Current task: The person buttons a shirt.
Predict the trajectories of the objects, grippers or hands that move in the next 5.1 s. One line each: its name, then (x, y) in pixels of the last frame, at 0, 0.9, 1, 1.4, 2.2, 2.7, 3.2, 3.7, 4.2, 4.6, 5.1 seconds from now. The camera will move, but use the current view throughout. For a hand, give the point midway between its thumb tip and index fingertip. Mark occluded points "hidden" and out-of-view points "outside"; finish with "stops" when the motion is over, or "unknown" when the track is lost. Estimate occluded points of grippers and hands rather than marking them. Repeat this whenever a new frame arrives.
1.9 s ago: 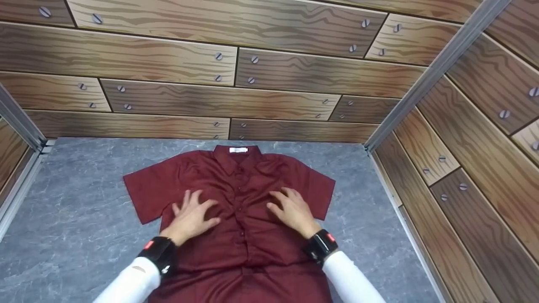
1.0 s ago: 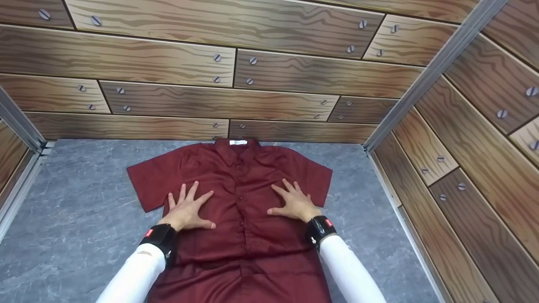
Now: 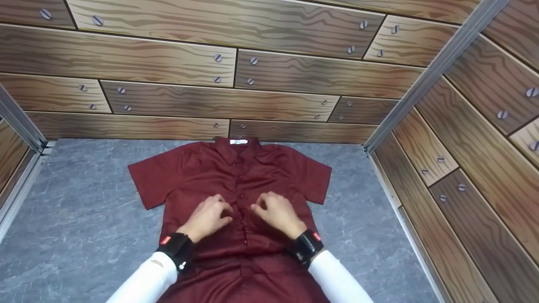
left hand: (241, 218) (250, 224) (250, 224) (250, 224) (251, 219) (251, 215) (251, 218) (251, 217) (251, 217) (249, 218) (248, 214)
right hand: (264, 209) (256, 220) (257, 219) (261, 218) (255, 220) (255, 219) (256, 216) (254, 216) (258, 216) (260, 221) (257, 217)

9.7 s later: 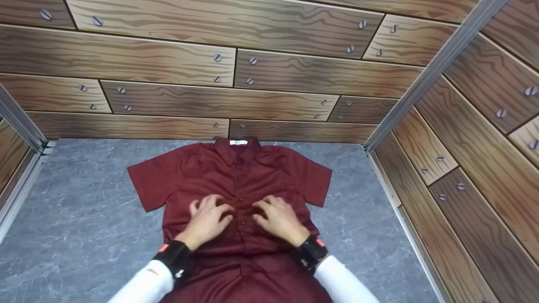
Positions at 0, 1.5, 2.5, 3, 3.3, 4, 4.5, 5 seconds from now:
left hand: (242, 216) (178, 216) (179, 201) (179, 187) (180, 192) (178, 227) (178, 239) (230, 208)
right hand: (260, 215) (312, 209) (316, 193) (308, 172) (305, 181) (312, 220) (318, 231) (273, 203)

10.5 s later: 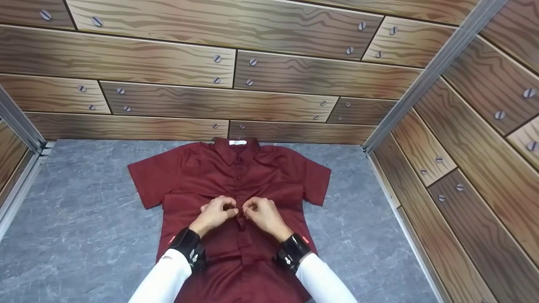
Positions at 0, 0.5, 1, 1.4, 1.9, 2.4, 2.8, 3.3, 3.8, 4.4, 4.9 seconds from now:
left hand: (246, 213) (245, 211) (245, 210) (243, 220) (242, 238) (243, 242) (244, 240) (249, 242) (248, 235) (250, 232) (249, 231)
right hand: (253, 211) (249, 214) (249, 214) (258, 223) (258, 235) (252, 245) (258, 241) (260, 238) (259, 235) (254, 234) (253, 233)

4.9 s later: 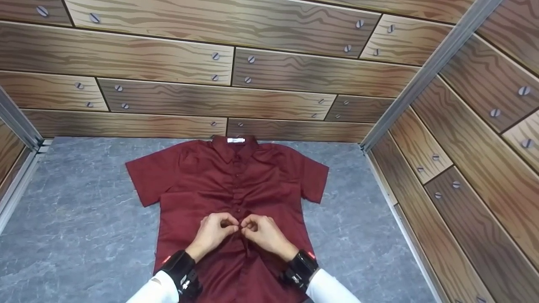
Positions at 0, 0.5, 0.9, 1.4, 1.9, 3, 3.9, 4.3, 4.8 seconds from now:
left hand: (247, 228) (246, 228) (245, 228) (246, 227) (249, 222) (248, 217) (243, 226) (184, 220) (179, 226)
right hand: (252, 230) (252, 225) (251, 226) (251, 227) (250, 228) (256, 228) (272, 222) (308, 220) (309, 220)

